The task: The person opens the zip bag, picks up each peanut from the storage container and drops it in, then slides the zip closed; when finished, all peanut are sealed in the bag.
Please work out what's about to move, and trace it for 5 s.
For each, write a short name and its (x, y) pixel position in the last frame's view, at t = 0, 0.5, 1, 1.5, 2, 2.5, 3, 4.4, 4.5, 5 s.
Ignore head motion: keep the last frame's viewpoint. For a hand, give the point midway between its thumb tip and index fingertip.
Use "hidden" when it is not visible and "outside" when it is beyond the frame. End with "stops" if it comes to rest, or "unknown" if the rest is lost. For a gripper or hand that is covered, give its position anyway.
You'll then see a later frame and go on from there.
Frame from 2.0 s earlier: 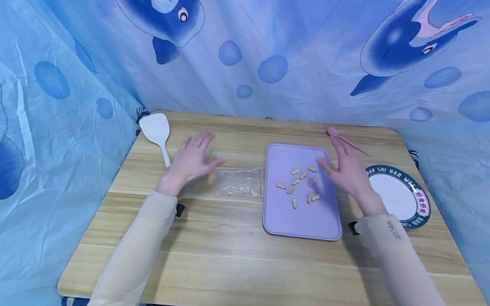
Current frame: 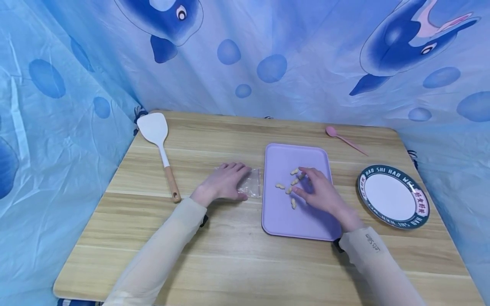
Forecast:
clear plastic zip bag: (248, 184) (249, 183) (254, 182) (255, 181) (258, 182) (261, 183) (260, 183) (255, 187) stops
left hand: (245, 184) (247, 183) (252, 182) (256, 181) (261, 183) (261, 186) (261, 184) stops
right hand: (293, 180) (290, 179) (287, 177) (278, 176) (271, 178) (269, 182) (268, 182) (264, 183) stops

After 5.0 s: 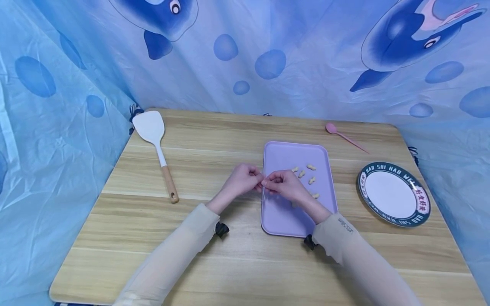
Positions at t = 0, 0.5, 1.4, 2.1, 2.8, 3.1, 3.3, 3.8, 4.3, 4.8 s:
left hand: (261, 180) (260, 180) (259, 182) (248, 183) (252, 180) (257, 174) (262, 177) (263, 183) stops
right hand: (260, 185) (260, 183) (263, 181) (270, 180) stops

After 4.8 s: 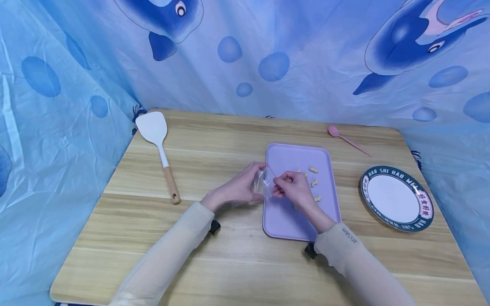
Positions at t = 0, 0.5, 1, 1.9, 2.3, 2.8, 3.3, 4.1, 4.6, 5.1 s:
peanut in shell: (313, 170) (313, 170) (313, 170) (313, 170) (313, 170) (313, 170) (313, 170) (313, 170) (313, 167) (295, 169)
right hand: (271, 182) (271, 185) (269, 186) (267, 188) (268, 189) (278, 181) (309, 161) (311, 171) (312, 169) (291, 171)

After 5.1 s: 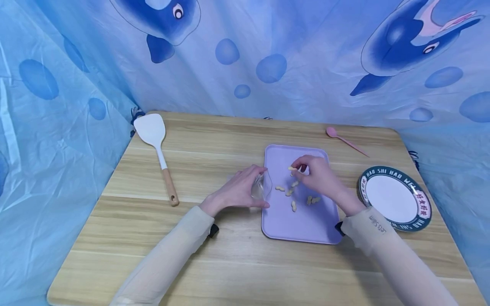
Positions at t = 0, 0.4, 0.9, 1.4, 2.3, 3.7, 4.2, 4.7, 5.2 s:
peanut in shell: (292, 169) (274, 180) hidden hidden hidden hidden hidden hidden hidden
peanut in shell: (312, 184) (312, 184) (312, 184) (312, 184) (312, 184) (308, 176) (290, 174) (269, 183) (265, 186)
right hand: (289, 171) (271, 184) (266, 189) (270, 184) (313, 181) (308, 179) (287, 178) (268, 188) (263, 191)

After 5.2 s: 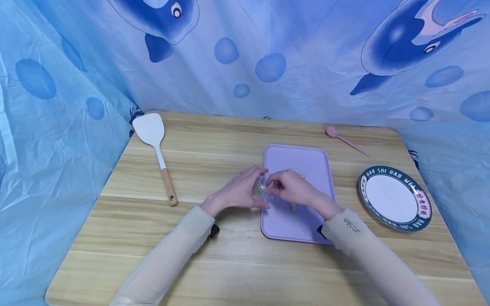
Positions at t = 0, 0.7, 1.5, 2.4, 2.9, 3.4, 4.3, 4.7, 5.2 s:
peanut in shell: (315, 200) (315, 200) (315, 200) (315, 200) (315, 197) (315, 194) (281, 180) (271, 186) hidden
right hand: (262, 192) (270, 186) (309, 185) (314, 202) unknown

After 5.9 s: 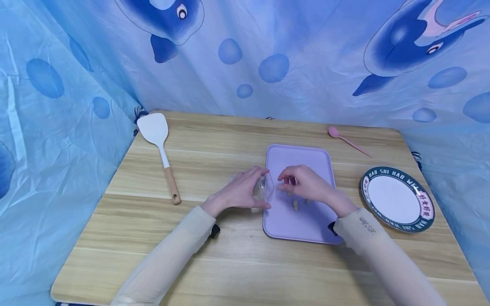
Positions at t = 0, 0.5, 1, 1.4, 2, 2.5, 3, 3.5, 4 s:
peanut in shell: (307, 201) (307, 201) (307, 201) (308, 200) (307, 200) (305, 198) (297, 189) (281, 183) (269, 189)
right hand: (276, 187) (297, 188) (304, 202) (304, 203) (304, 205) (302, 203) (296, 194) (279, 188) (266, 194)

